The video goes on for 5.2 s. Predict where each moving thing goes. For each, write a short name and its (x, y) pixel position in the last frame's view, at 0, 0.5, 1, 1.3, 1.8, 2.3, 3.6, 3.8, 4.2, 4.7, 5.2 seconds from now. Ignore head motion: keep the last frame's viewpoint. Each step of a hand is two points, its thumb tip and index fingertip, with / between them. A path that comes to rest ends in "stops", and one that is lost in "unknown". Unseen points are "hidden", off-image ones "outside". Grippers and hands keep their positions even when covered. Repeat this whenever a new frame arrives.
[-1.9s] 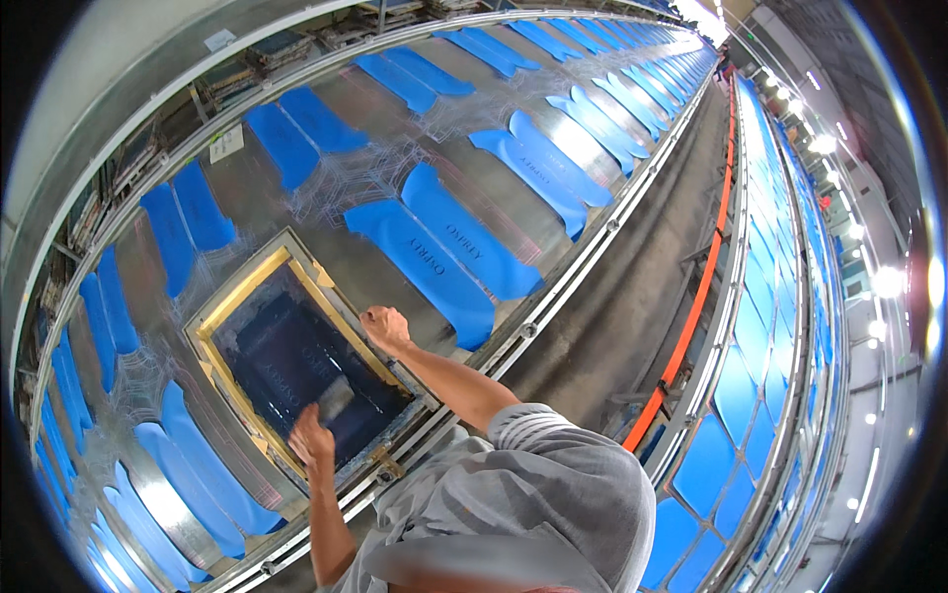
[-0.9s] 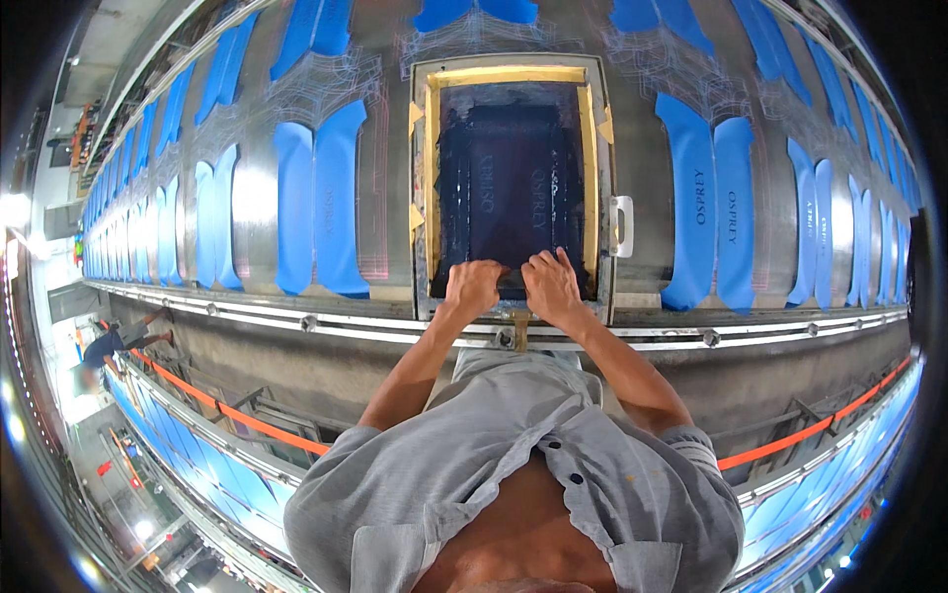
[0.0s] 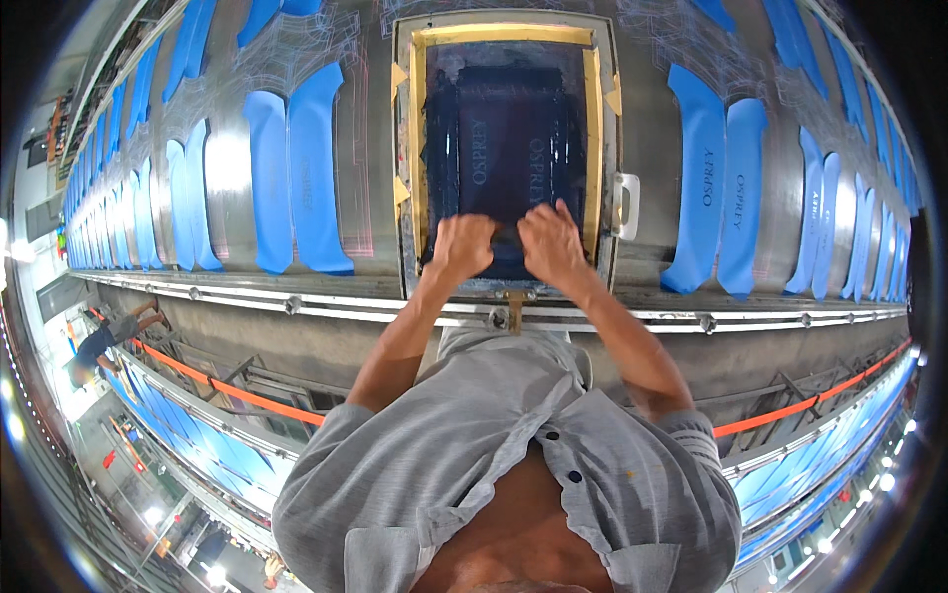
screen printing frame with yellow tape: (507, 156) (507, 156) (507, 156) (507, 156) (451, 143) (291, 165) (275, 173) stops
hand squeegee: (507, 237) (512, 89) (509, 248) (508, 252) (478, 252) (329, 242) (313, 90) (313, 150) (311, 230) (314, 135) (310, 214)
left hand: (484, 237)/(493, 229) (486, 97)/(494, 84) (488, 248)/(501, 237) (483, 257)/(494, 244) (446, 259)/(463, 239) (312, 251)/(322, 236) (298, 102)/(307, 90) (296, 153)/(304, 146) (295, 229)/(303, 221) (297, 140)/(304, 132) (295, 214)/(302, 206)
right hand: (531, 235)/(527, 229) (536, 87)/(535, 85) (531, 249)/(529, 239) (592, 177)/(609, 164) (597, 147)/(603, 165) (414, 149)/(429, 160) (322, 92)/(329, 78) (325, 142)/(326, 139) (327, 224)/(329, 221) (328, 127)/(328, 123) (325, 208)/(327, 204)

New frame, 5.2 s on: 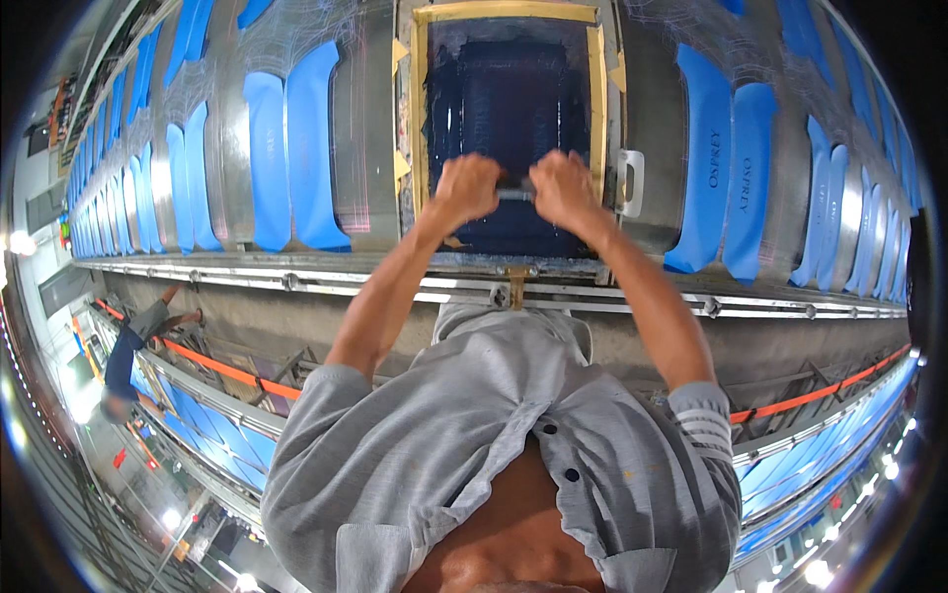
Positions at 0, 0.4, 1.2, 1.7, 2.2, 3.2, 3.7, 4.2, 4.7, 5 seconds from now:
screen printing frame with yellow tape: (512, 130) (512, 130) (510, 146) (344, 150) (291, 157) stops
hand squeegee: (514, 190) (522, 67) (518, 236) (383, 240) (314, 244) (309, 74) (307, 236) (311, 75) (306, 236) (306, 106)
left hand: (490, 187)/(496, 179) (496, 71)/(500, 62) (487, 241)/(505, 227) (356, 244)/(375, 224) (292, 251)/(305, 233) (292, 89)/(303, 77) (297, 235)/(306, 225) (296, 90)/(308, 73) (294, 234)/(305, 223) (293, 116)/(303, 100)
right hand: (544, 186)/(540, 181) (549, 71)/(543, 66) (627, 140)/(636, 143) (491, 119)/(503, 134) (418, 133)/(427, 139) (312, 78)/(318, 64) (321, 230)/(320, 228) (326, 73)/(325, 71) (320, 228)/(317, 224) (321, 102)/(321, 100)

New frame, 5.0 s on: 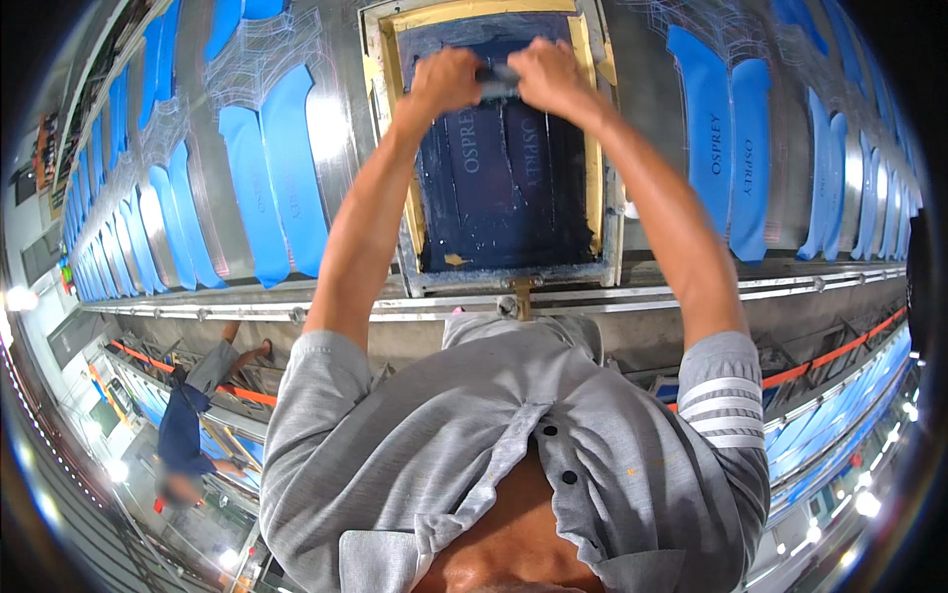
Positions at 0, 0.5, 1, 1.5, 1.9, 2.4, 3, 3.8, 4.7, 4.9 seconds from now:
screen printing frame with yellow tape: (501, 148) (501, 148) (520, 141) (388, 151) (283, 177) (272, 188) (287, 190) (255, 191) stops
hand squeegee: (496, 82) (494, 197) (498, 236) (406, 252) (313, 255) (310, 263) (296, 182) (303, 236) (301, 225) (303, 250)
left hand: (474, 90)/(482, 73) (473, 198)/(487, 183) (477, 245)/(487, 225) (376, 262)/(395, 240) (293, 265)/(299, 245) (290, 273)/(301, 257) (278, 194)/(288, 177) (293, 238)/(300, 230) (287, 228)/(296, 218) (289, 252)/(300, 241)
right hand: (528, 80)/(520, 77) (523, 197)/(519, 190) (608, 129)/(612, 134) (513, 127)/(513, 140) (388, 146)/(396, 154) (386, 140)/(396, 144) (385, 149)/(402, 149) (314, 228)/(315, 228) (314, 218)/(313, 217) (315, 244)/(315, 242)

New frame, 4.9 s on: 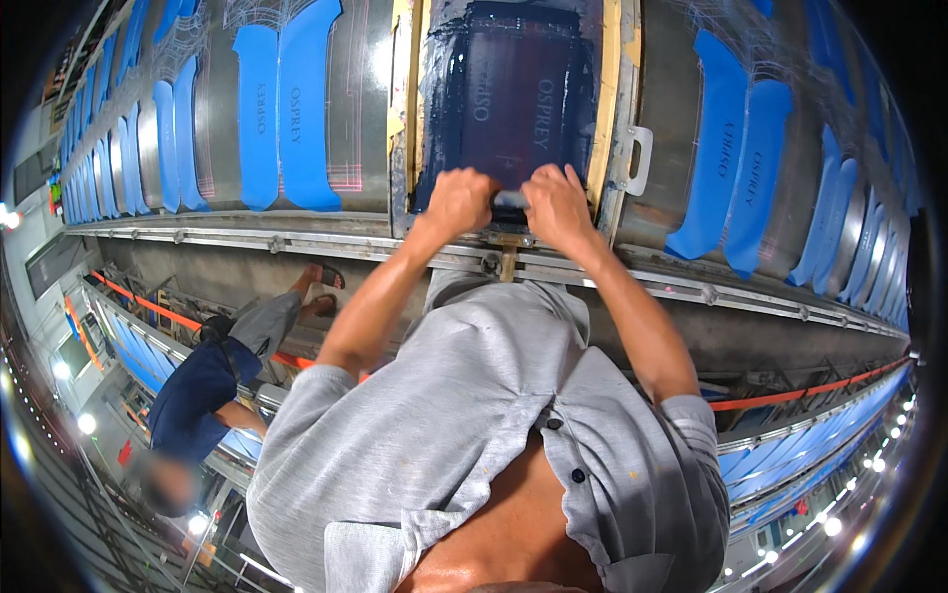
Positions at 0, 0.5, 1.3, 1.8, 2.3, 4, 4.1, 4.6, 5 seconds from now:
screen printing frame with yellow tape: (512, 104) (512, 104) (518, 110) (363, 102) (276, 123) (276, 109) stops
hand squeegee: (508, 199) (541, 17) (518, 204) (397, 197) (304, 201) (302, 159) (303, 139) (312, 77) (308, 185)
left hand: (482, 197)/(501, 187) (508, 24)/(520, 15) (482, 206)/(506, 192) (365, 207)/(383, 182) (277, 206)/(293, 189) (284, 160)/(300, 151) (286, 145)/(300, 137) (295, 84)/(312, 73) (291, 187)/(305, 180)
right hand: (537, 197)/(532, 194) (561, 32)/(554, 20) (636, 117)/(640, 122) (529, 85)/(536, 88) (415, 88)/(425, 95) (320, 159)/(323, 152) (321, 143)/(324, 137) (327, 75)/(327, 73) (324, 185)/(322, 179)

